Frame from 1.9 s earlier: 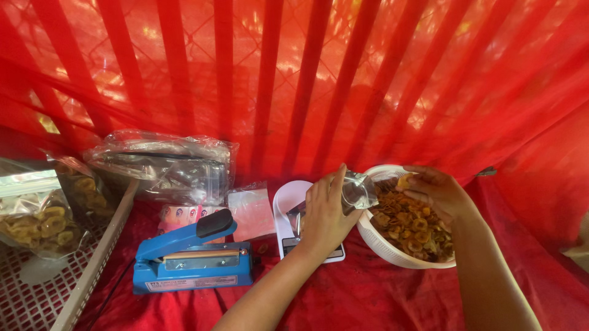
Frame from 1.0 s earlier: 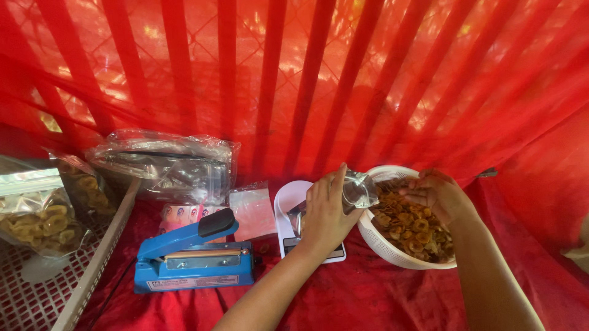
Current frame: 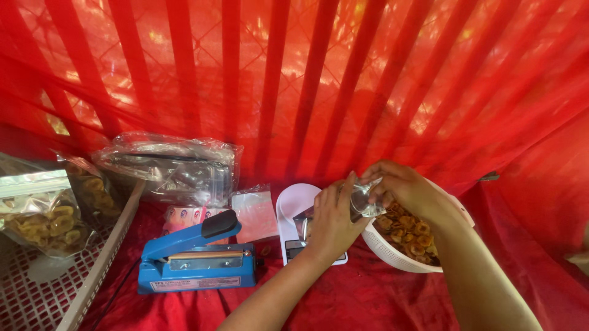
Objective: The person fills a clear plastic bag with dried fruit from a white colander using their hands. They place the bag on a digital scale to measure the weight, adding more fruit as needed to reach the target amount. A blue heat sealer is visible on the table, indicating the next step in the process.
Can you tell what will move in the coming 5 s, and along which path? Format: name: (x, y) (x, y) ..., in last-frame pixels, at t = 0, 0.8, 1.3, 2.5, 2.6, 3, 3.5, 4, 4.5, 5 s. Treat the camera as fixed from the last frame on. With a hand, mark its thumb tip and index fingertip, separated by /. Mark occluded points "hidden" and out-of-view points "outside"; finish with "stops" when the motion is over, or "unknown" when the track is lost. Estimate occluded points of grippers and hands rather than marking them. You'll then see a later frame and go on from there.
clear plastic pouch with silver back: (362, 199) (349, 191) (353, 193) (352, 193) (352, 193) (357, 197) (351, 191) (346, 188) (347, 189) (356, 197)
dried banana slice: hidden hidden (387, 179) hidden hidden hidden (353, 189) hidden hidden hidden
left hand: (373, 218)/(350, 174) (362, 210)/(335, 164) (363, 212)/(340, 166) (363, 212)/(339, 167) (362, 213)/(339, 167) (367, 216)/(346, 169) (364, 210)/(339, 165) (358, 205)/(331, 162) (357, 208)/(333, 162) (365, 217)/(344, 170)
right hand: (381, 183)/(368, 182) (375, 197)/(375, 193) (392, 177)/(389, 175) (418, 180)/(415, 179) (420, 183)/(419, 180) (414, 179)/(408, 173) (373, 188)/(361, 167) (376, 198)/(380, 196) (381, 200)/(376, 193) (399, 170)/(395, 167)

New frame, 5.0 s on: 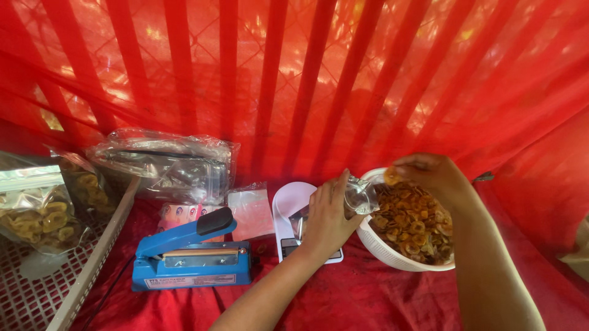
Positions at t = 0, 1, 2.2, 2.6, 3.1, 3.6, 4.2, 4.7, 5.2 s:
clear plastic pouch with silver back: (356, 197) (350, 187) stops
left hand: (366, 216)/(344, 170) (361, 208)/(336, 160) stops
right hand: (400, 169)/(396, 166) (381, 192)/(392, 182) (418, 212)/(415, 209) (411, 218)/(409, 210) (408, 197)/(403, 191) (404, 207)/(402, 202) (417, 195)/(412, 190) (419, 195)/(413, 192) (423, 191)/(414, 194)

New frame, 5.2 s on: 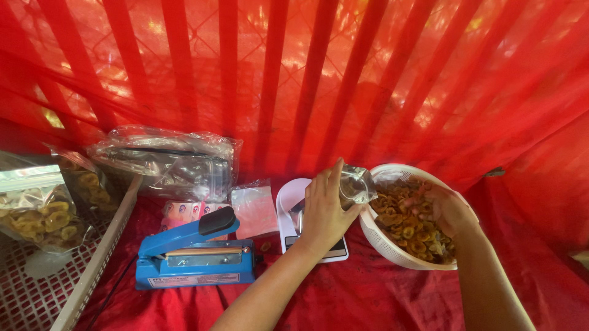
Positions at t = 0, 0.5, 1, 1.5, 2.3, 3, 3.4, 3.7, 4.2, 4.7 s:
clear plastic pouch with silver back: (352, 186) (351, 185) (352, 186) (354, 188) (358, 192) (360, 194) (355, 190) stops
left hand: (363, 209)/(338, 160) (361, 206)/(337, 158) (362, 207)/(338, 159) (365, 207)/(341, 161) (366, 211)/(348, 165) (367, 213)/(350, 167) (365, 209)/(344, 163) (364, 210)/(344, 163) (365, 212)/(349, 166) (363, 210)/(344, 165)
right hand: (427, 190)/(418, 192) (426, 195)/(418, 180) (426, 197)/(421, 190) (391, 221)/(385, 209) (409, 195)/(400, 184) (411, 179)/(408, 171) (392, 197)/(388, 191) (387, 218)/(383, 215) (396, 171)/(389, 164) (390, 188)/(392, 190)

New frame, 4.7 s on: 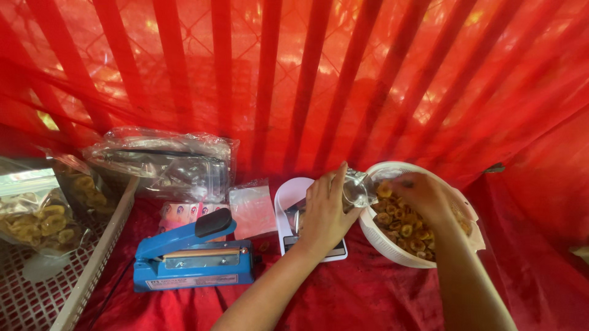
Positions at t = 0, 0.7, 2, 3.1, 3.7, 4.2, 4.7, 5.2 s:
clear plastic pouch with silver back: (354, 189) (350, 188) (353, 189) (353, 190) (344, 164) (342, 158) (343, 162) (345, 163)
left hand: (362, 208)/(342, 164) (361, 209)/(334, 160) (363, 208)/(340, 160) (362, 208)/(341, 163) (355, 181)/(325, 132) (355, 174)/(322, 129) (354, 179)/(326, 133) (356, 182)/(330, 135)
right hand: (389, 185)/(392, 187) (378, 197)/(375, 193) (411, 194)/(409, 187) (392, 194)/(389, 189) (422, 192)/(417, 187) (423, 175)/(419, 174) (417, 174)/(415, 170) (416, 180)/(412, 174)

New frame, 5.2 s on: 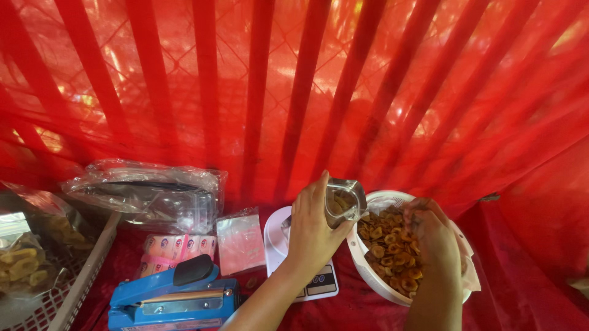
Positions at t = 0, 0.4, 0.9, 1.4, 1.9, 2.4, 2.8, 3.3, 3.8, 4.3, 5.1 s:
clear plastic pouch with silver back: (341, 202) (342, 204) (346, 208) (355, 216) (343, 207) (338, 206) (339, 207) (360, 226) (342, 209) (368, 231) (367, 228)
dried banana slice: hidden hidden hidden hidden hidden hidden hidden hidden hidden (392, 213) (403, 222)
left hand: (353, 222)/(324, 172) (354, 223)/(325, 173) (356, 228)/(330, 177) (361, 238)/(343, 186) (352, 227)/(327, 177) (349, 226)/(321, 176) (349, 227)/(323, 177) (364, 246)/(349, 195) (353, 227)/(326, 180) (374, 251)/(359, 200) (373, 249)/(357, 198)
right hand: (416, 214)/(411, 207) (417, 210)/(411, 206) (413, 212)/(404, 202) (397, 212)/(392, 196) (382, 256)/(386, 227) (418, 225)/(413, 222) (406, 237)/(403, 231) (417, 210)/(412, 204) (411, 264)/(412, 252) (402, 214)/(397, 206) (412, 221)/(407, 215)

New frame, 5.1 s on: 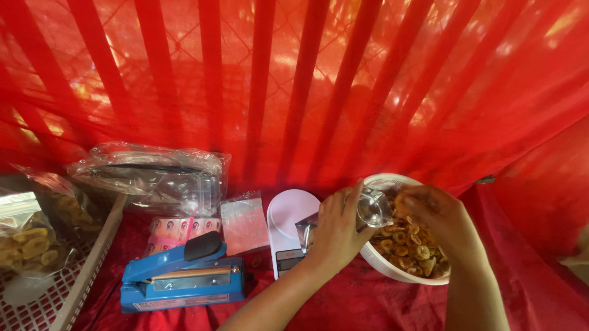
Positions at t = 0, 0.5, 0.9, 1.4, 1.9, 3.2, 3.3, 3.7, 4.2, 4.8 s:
clear plastic pouch with silver back: (368, 209) (357, 199) (358, 199) (357, 200) (352, 200) (359, 201) (356, 198) (366, 207) stops
dried banana slice: (402, 204) (396, 183) hidden hidden hidden hidden hidden hidden hidden hidden
left hand: (374, 229)/(358, 180) (364, 220)/(343, 170) (364, 220)/(344, 170) (365, 221)/(344, 172) (366, 216)/(339, 171) (367, 222)/(346, 173) (366, 218)/(343, 170) (371, 228)/(354, 178) stops
right hand: (411, 202)/(406, 197) (407, 181)/(398, 169) (412, 188)/(410, 184) (419, 194)/(414, 190) (376, 176)/(359, 167) (399, 218)/(401, 210) (402, 229)/(404, 221) (416, 221)/(411, 216) (394, 219)/(392, 208) (389, 224)/(388, 219)

